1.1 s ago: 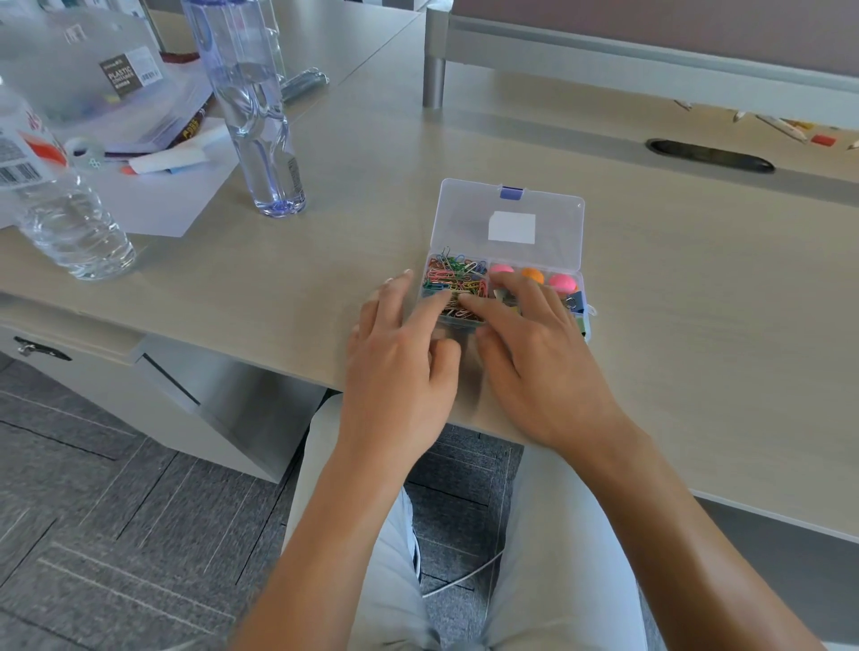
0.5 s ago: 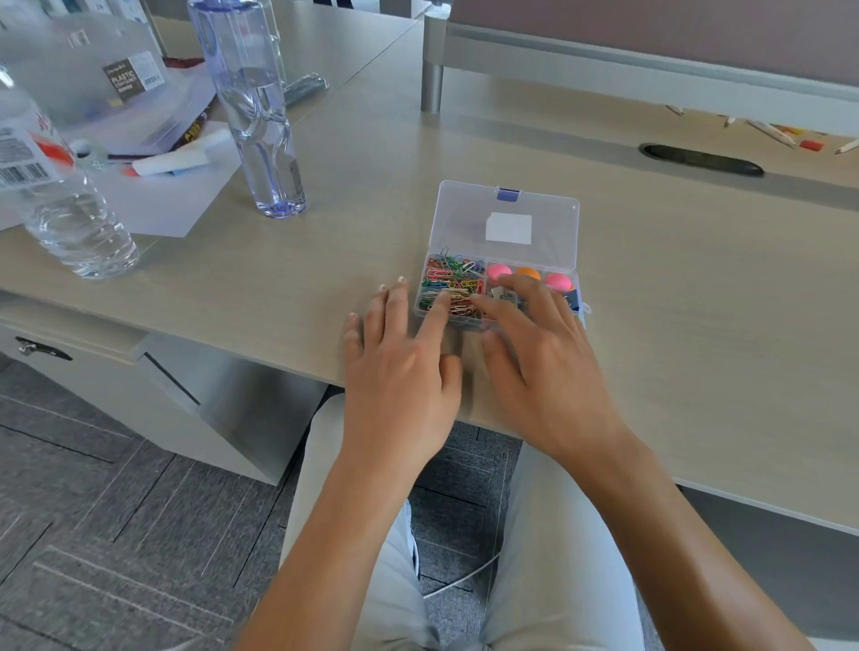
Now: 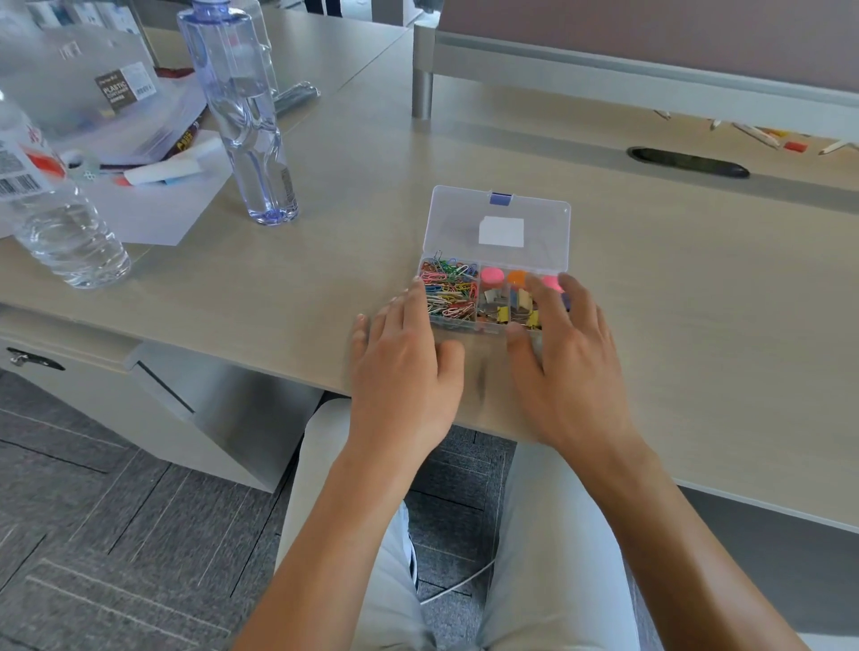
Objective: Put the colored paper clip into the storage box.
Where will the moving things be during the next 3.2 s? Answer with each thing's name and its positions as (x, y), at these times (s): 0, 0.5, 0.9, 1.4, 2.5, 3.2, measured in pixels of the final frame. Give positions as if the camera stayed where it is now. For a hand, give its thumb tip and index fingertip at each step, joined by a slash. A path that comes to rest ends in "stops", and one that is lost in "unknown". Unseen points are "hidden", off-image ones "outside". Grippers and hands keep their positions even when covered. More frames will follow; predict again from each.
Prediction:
clear plastic storage box: (494, 270) (494, 270) (494, 270) (706, 295) (717, 331) (713, 331)
left hand: (434, 343)/(415, 285) (583, 355)/(560, 290) (684, 328)/(641, 274) (666, 242)/(638, 238) (678, 320)/(671, 295) (708, 361)/(672, 298)
right hand: (519, 329)/(530, 283) (668, 346)/(691, 309) (802, 339)/(824, 320) (817, 262)/(804, 253) (785, 344)/(770, 314) (747, 363)/(742, 335)

